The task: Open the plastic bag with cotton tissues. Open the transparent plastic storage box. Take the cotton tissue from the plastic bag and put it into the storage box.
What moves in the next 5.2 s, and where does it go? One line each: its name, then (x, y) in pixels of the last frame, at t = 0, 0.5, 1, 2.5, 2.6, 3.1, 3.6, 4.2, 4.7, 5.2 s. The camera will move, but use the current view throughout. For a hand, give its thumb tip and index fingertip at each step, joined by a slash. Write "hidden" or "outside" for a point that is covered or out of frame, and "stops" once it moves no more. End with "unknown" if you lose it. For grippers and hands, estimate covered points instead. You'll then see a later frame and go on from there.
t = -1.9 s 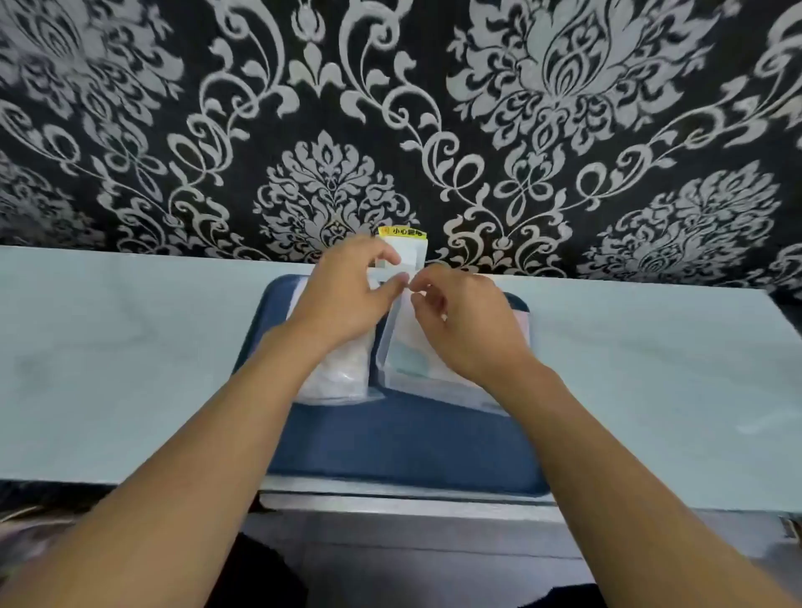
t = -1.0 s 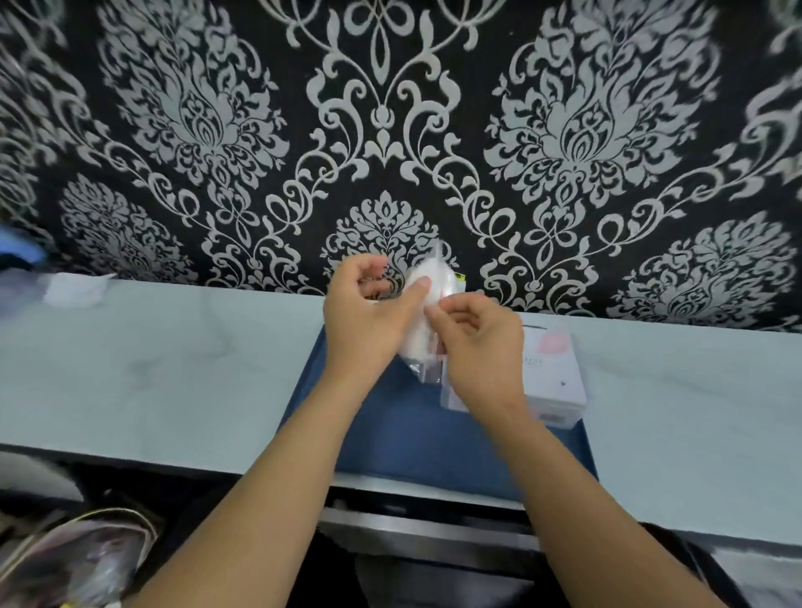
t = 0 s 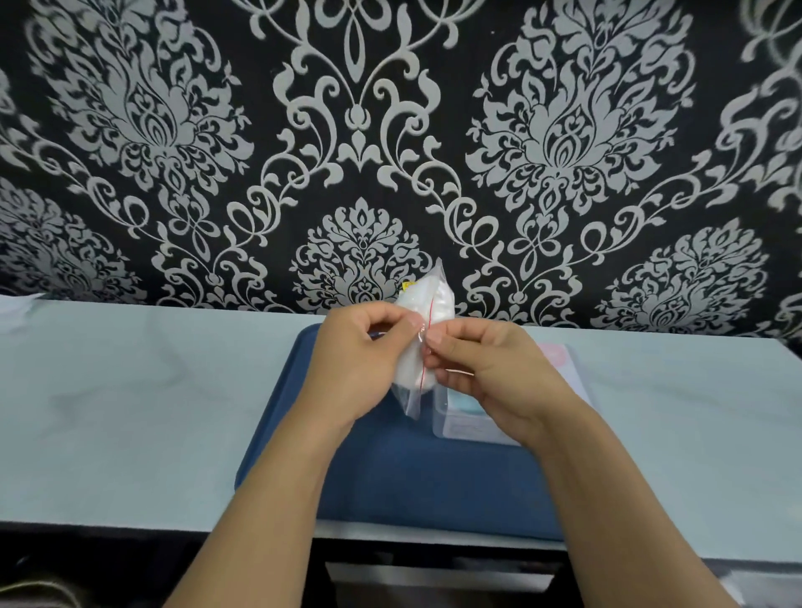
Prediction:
clear zip bag of cotton tissues: (421, 332) (413, 321) (419, 322) (350, 366) (351, 370) (335, 369) (335, 369) (335, 369) (342, 366) (352, 346)
transparent plastic storage box with lid: (495, 404) (495, 404) (495, 404) (495, 394) (493, 393) (502, 407) (511, 406) (487, 425) stops
left hand: (414, 317)/(425, 323) (429, 323)/(419, 325) (382, 308)/(389, 318) (346, 435)/(379, 366) (366, 447)/(394, 357) (470, 435)/(446, 310) (464, 447)/(432, 437) (436, 382)/(425, 350) (326, 394)/(317, 355) (327, 330)/(331, 349)
right hand: (427, 340)/(423, 344) (423, 330)/(413, 335) (460, 322)/(449, 328) (501, 416)/(490, 371) (500, 413)/(487, 371) (513, 392)/(492, 358) (546, 277)/(558, 241) (452, 374)/(453, 374) (372, 433)/(363, 422) (392, 394)/(382, 325)

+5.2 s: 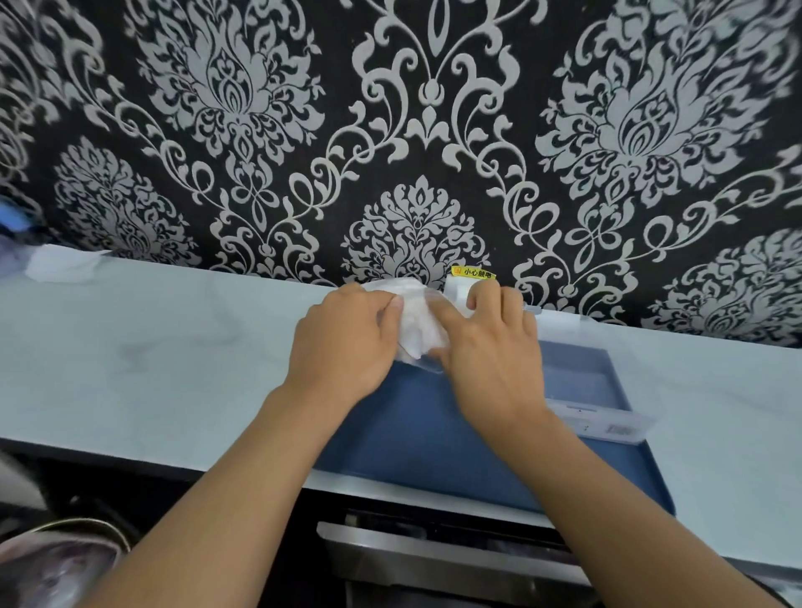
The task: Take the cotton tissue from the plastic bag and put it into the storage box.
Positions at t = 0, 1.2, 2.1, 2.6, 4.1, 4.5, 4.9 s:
clear zip bag of cotton tissues: (411, 318) (414, 330) (410, 335) (398, 331) stops
stack of white cotton tissues: hidden (427, 348) (498, 317) (529, 318) (550, 323) (555, 317) (553, 325)
left hand: (395, 296)/(394, 318) (432, 374)/(418, 313) (443, 347)/(435, 272) (532, 344)/(512, 270) (539, 334)/(549, 303) (539, 327)/(549, 299) (529, 306)/(557, 305)
right hand: (446, 370)/(443, 300) (441, 365)/(437, 336) (496, 317)/(484, 301) (550, 291)/(519, 303) (566, 320)/(564, 308) (571, 311)/(567, 301) (566, 318)/(563, 307)

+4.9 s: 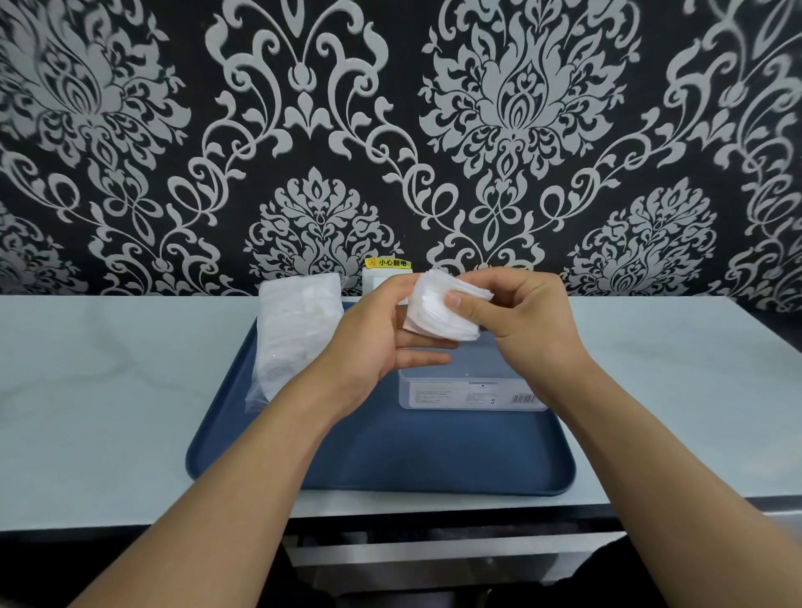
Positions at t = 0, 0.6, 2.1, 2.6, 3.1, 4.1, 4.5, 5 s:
transparent plastic storage box with lid: (472, 370) (472, 370) (472, 370) (473, 372) (470, 368) (453, 371) stops
stack of white cotton tissues: (444, 306) (456, 293) (509, 290) (506, 353) (512, 350) (500, 355) stops
left hand: (417, 290)/(447, 285) (435, 320)/(452, 285) (465, 286)/(451, 252) (449, 379)/(410, 387) (435, 372)/(434, 340) (281, 371)/(274, 303) (277, 371)/(284, 311) (275, 364)/(286, 313)
right hand: (454, 298)/(451, 287) (468, 280)/(466, 268) (507, 282)/(522, 300) (497, 339)/(527, 319) (491, 317)/(527, 303) (337, 375)/(330, 359) (298, 362)/(308, 348) (306, 361)/(292, 330)

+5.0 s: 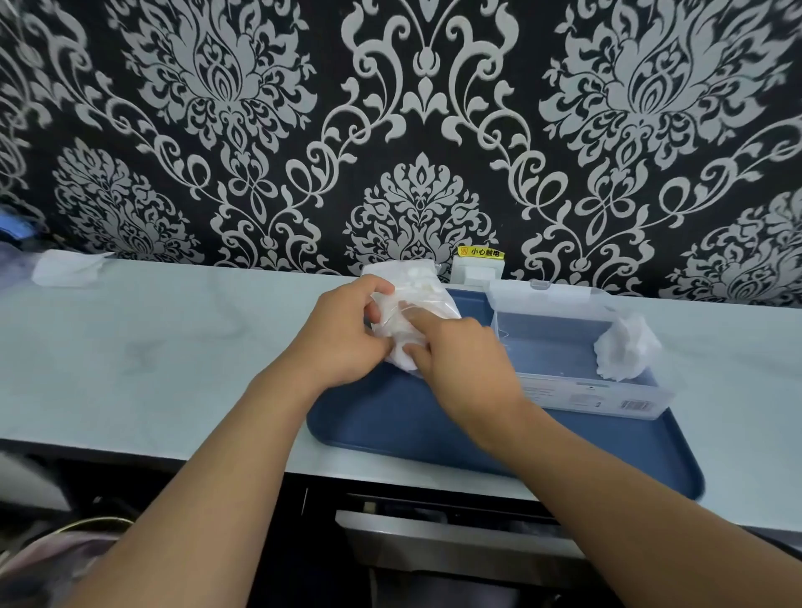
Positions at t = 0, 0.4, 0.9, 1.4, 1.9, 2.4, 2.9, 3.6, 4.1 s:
clear zip bag of cotton tissues: (409, 307) (406, 307) (392, 306) stops
stack of white cotton tissues: hidden (402, 336) (433, 325) (541, 277) (571, 275) (567, 279) (560, 290) (569, 296) (568, 290)
left hand: (385, 340)/(396, 292) (380, 341)/(395, 297) (376, 308)/(387, 282) (508, 293)/(530, 270) (551, 295)/(560, 273) (540, 276)/(561, 277) (536, 259)/(560, 273) (539, 312)/(566, 292) (539, 288)/(554, 284)
right hand: (417, 339)/(402, 308) (403, 350)/(402, 327) (442, 336)/(443, 291) (543, 285)/(528, 264) (574, 283)/(562, 256) (564, 287)/(581, 259) (566, 285)/(580, 290) (582, 289)/(576, 275) (580, 282)/(581, 270)

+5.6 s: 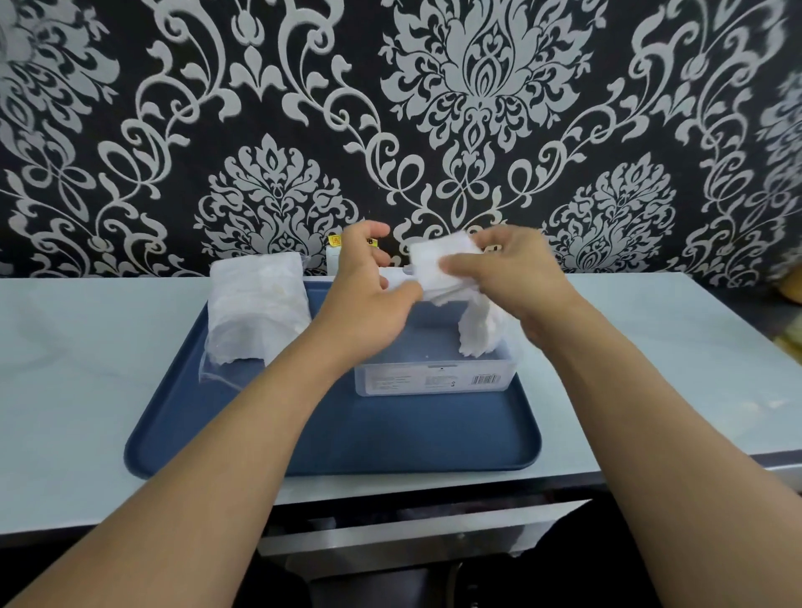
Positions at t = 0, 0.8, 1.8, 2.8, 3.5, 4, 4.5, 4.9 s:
clear zip bag of cotton tissues: (257, 313) (257, 313) (257, 316) (271, 310) (265, 308) (232, 322) (219, 297) (219, 297)
stack of white cotton tissues: (444, 266) (452, 332) (434, 338) stops
stack of white cotton tissues: hidden hidden hidden hidden (287, 339) (317, 286) (367, 268) (383, 264)
left hand: (410, 284)/(396, 235) (423, 355)/(419, 340) (245, 364)/(224, 291) (242, 290)/(251, 297) (239, 331)/(246, 317) (244, 289)/(254, 246) (353, 301)/(358, 253) (355, 290)/(369, 248)
right hand: (441, 267)/(456, 259) (461, 315)/(483, 297) (269, 391)/(267, 404) (301, 326)/(288, 294) (311, 344)/(289, 316) (315, 298)/(302, 284) (381, 268)/(363, 260) (403, 252)/(388, 253)

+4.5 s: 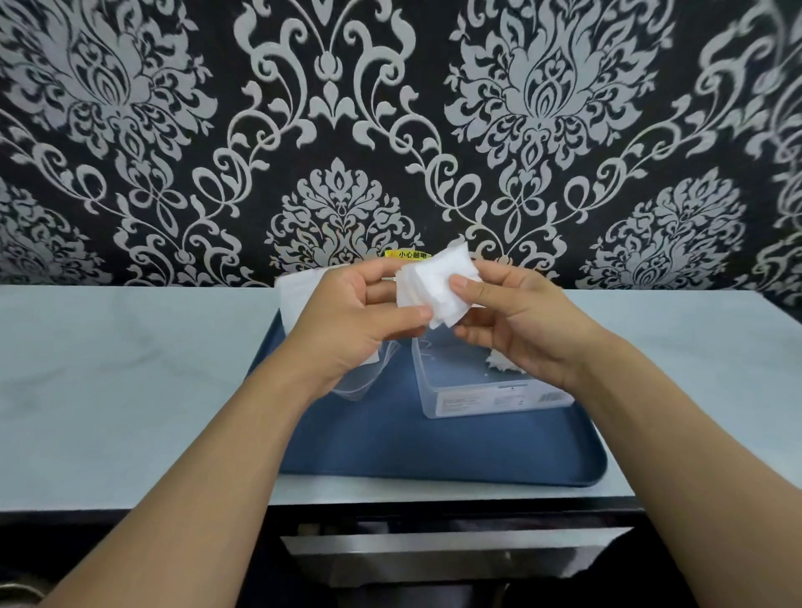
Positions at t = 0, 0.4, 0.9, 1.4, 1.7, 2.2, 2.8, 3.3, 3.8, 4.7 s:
stack of white cotton tissues: (437, 283) (451, 279) (450, 275) (449, 270) (447, 273) (439, 295) (448, 303) (449, 313) (451, 283) (471, 285)
left hand: (424, 314)/(429, 269) (423, 303)/(437, 264) (439, 294)/(450, 260) (435, 286)/(445, 256) (438, 286)/(447, 260) (428, 301)/(447, 282) (439, 309)/(455, 301) (430, 298)/(457, 301) (437, 311)/(451, 290) (463, 285)/(469, 268)
right hand: (452, 284)/(432, 275) (471, 269)/(455, 269) (463, 268)/(458, 272) (465, 266)/(466, 253) (468, 266)/(468, 259) (456, 294)/(430, 243) (463, 289)/(451, 283) (460, 301)/(442, 292) (473, 261)/(467, 250) (469, 281)/(468, 291)

